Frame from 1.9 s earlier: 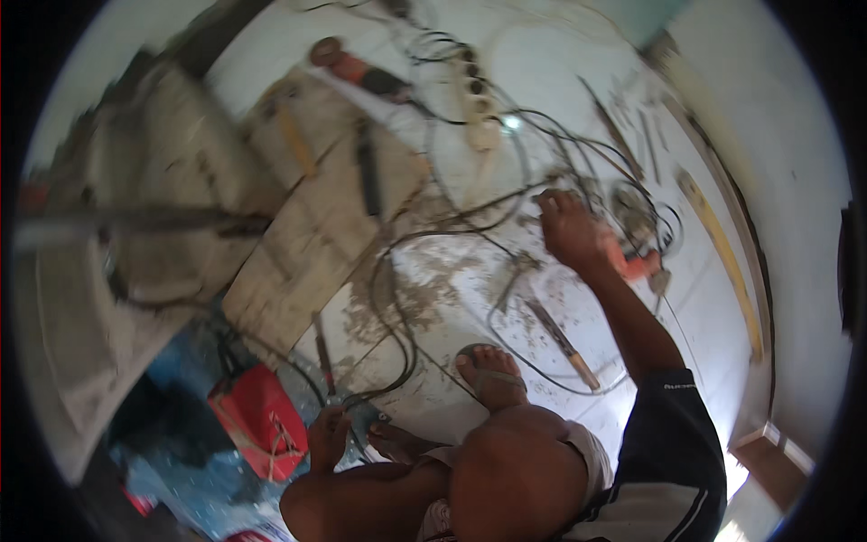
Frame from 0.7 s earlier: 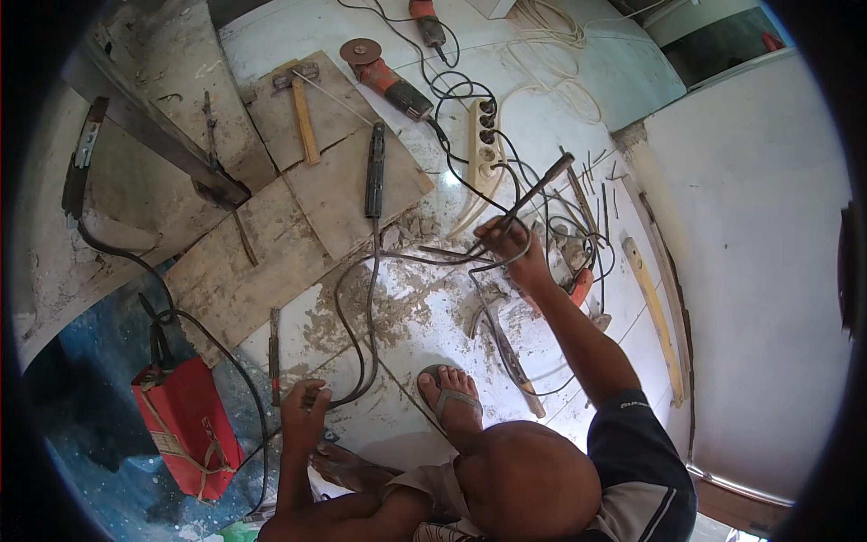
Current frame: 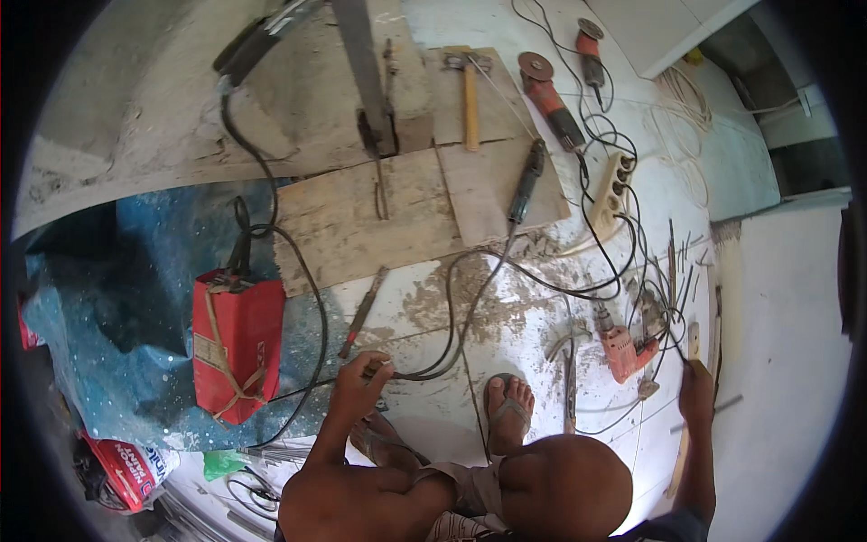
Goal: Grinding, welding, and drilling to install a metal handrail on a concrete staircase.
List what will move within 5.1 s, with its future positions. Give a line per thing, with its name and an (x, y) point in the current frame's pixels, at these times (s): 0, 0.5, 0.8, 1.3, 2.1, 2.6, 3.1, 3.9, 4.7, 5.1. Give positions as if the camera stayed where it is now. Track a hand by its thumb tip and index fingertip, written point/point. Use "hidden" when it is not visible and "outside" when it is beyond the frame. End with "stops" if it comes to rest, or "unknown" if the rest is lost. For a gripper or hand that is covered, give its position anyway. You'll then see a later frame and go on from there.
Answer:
T-handle socket wrench: (696, 373) (440, 311) (404, 305) (405, 287) (352, 264) (433, 268) (426, 287) (574, 323) (544, 345) (542, 336)
left hand: (390, 369)/(386, 361) (398, 346)/(407, 336) (348, 374)/(370, 367) (366, 382)/(393, 375) (310, 371)/(318, 362) (351, 392)/(355, 371) (352, 377)/(352, 364) (347, 363)/(349, 355) unknown
right hand: (689, 367)/(687, 369) (446, 321)/(439, 336) (405, 315)/(398, 325) (407, 304)/(401, 314) (340, 298)/(330, 307) (436, 284)/(433, 294) (438, 312)/(435, 310) (609, 344)/(613, 339) (561, 368)/(560, 367) (555, 358)/(554, 357)

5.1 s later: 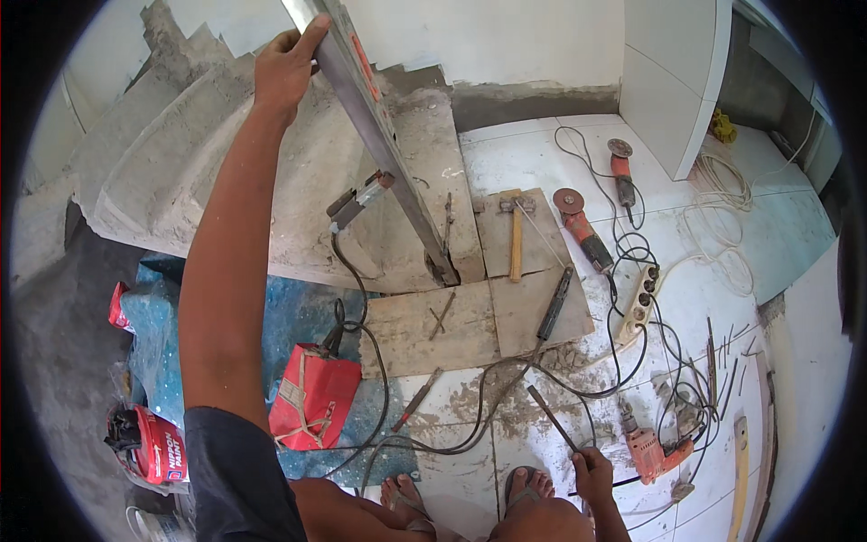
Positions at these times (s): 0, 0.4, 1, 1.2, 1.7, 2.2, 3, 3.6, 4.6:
T-handle socket wrench: (566, 436) (561, 420) (551, 422) (545, 426) (545, 425) (546, 418) (608, 417) (497, 401) (438, 385)
left hand: (329, 19)/(318, 36) (337, 27)/(319, 43) (343, 28)/(325, 51) (337, 33)/(318, 57) (349, 30)/(315, 48) (352, 32)/(317, 49) (350, 237)/(341, 195) (418, 430)/(420, 417) (320, 374)/(288, 336)
right hand: (575, 456)/(577, 457) (569, 444)/(572, 446) (565, 442)/(568, 442) (561, 441)/(559, 438) (557, 430)/(557, 428) (556, 428)/(556, 427) (585, 444)/(588, 446) (532, 427)/(534, 439) (515, 424)/(522, 409)

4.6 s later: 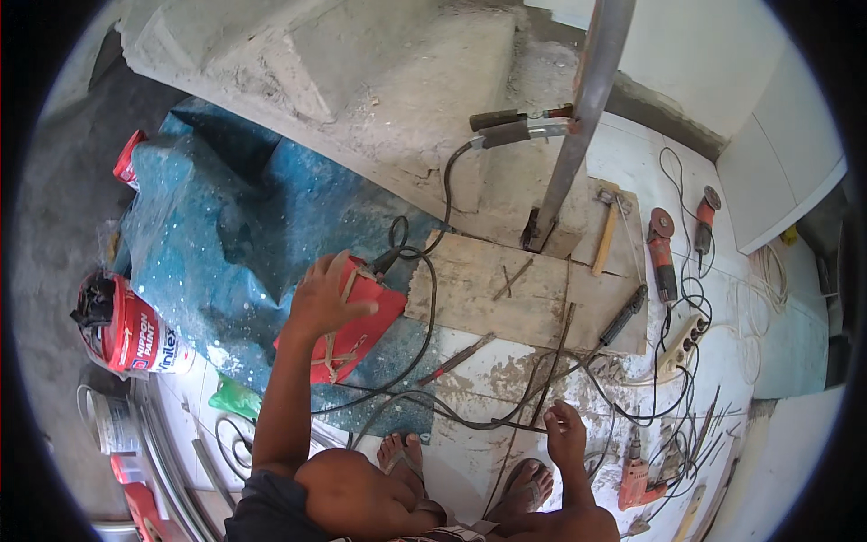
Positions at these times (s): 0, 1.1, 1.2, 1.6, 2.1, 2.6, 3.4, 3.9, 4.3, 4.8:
red welding machine: (349, 320) (336, 323) (328, 339) (270, 447) (242, 454) hidden hidden hidden hidden hidden
welding ground clamp: (520, 127) (532, 175) (540, 189) (567, 211) (439, 224) hidden hidden hidden outside (388, 49)
left hand: (369, 307)/(341, 250) (355, 351)/(320, 291) (348, 366)/(310, 309) (289, 496)/(227, 437) (263, 515)/(200, 456) unknown
right hand: (546, 417)/(556, 404) (502, 108)/(513, 163) (495, 123)/(508, 182) (517, 152)/(520, 173) (348, 142)/(370, 154) unknown

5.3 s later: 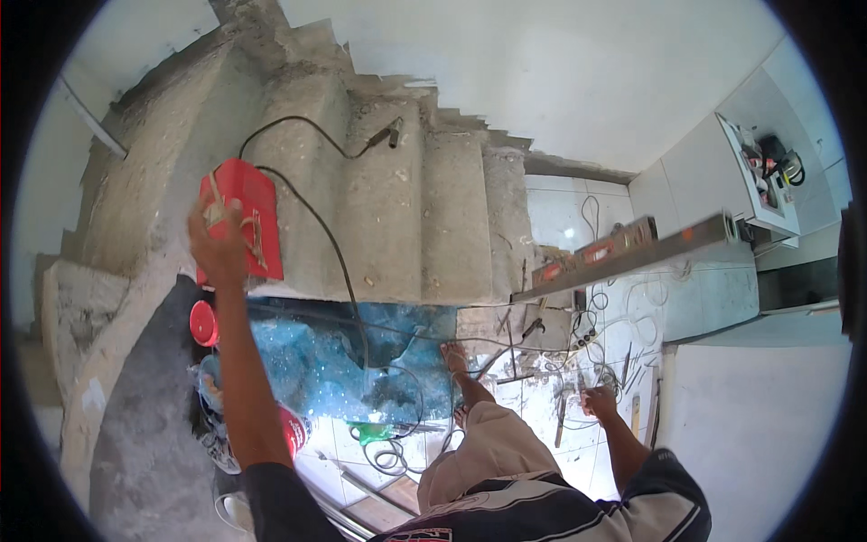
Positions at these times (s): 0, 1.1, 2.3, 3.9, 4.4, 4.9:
black welding electrode holder: (532, 328) (527, 324) (410, 358) (400, 359) (413, 362) (419, 360)
orange electric drill: (591, 394) (591, 394) (591, 397) outside outside (563, 526)
cream power strip: (584, 339) (584, 339) (506, 353) (497, 364) (512, 372) (535, 386)
left hand: (235, 204)/(207, 194) (509, 344)/(493, 334) (383, 395)/(375, 397) (405, 384)/(405, 385) (448, 415)/(451, 418) (459, 466)/(452, 458)
right hand: (585, 393)/(583, 393) (554, 366)/(560, 369) (612, 388)/(616, 383) outside outside (558, 523)/(565, 520)

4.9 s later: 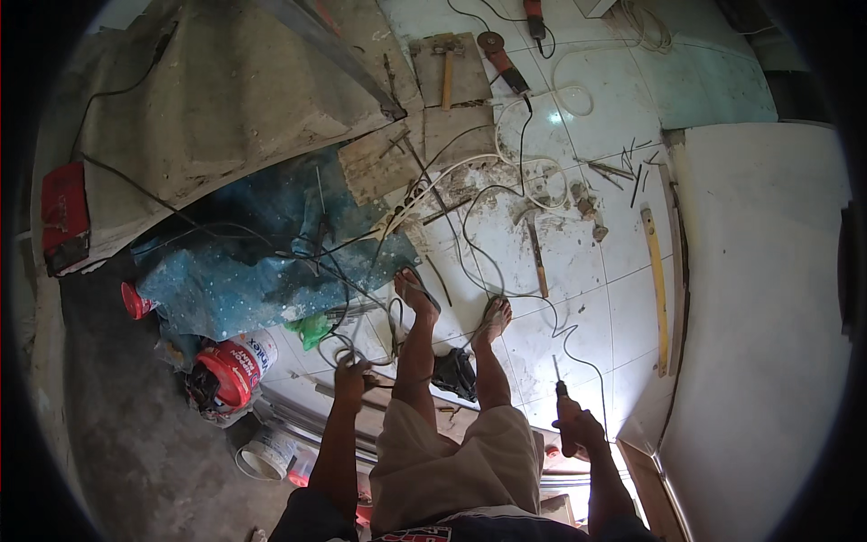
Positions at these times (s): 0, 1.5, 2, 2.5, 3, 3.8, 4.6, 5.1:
orange electric drill: (570, 423) (438, 197) (519, 248) (530, 273) (458, 202) (471, 231) (392, 219) (114, 515)
cream power strip: (404, 210) (396, 182) (412, 156) (435, 155) (435, 155) (407, 145) (413, 163) (303, 280)
left hand: (358, 360)/(353, 351) (387, 177)/(387, 185) (412, 176)/(411, 165) (492, 241)/(490, 239) (416, 144)/(406, 135) (416, 188)/(416, 185) (406, 206)/(392, 195) unknown
right hand: (549, 426)/(565, 418) (417, 200)/(444, 173) (496, 245)/(519, 228) (511, 273)/(529, 252) (461, 193)/(474, 191) (450, 214)/(465, 206) (478, 218)/(470, 218) (528, 306)/(533, 304)

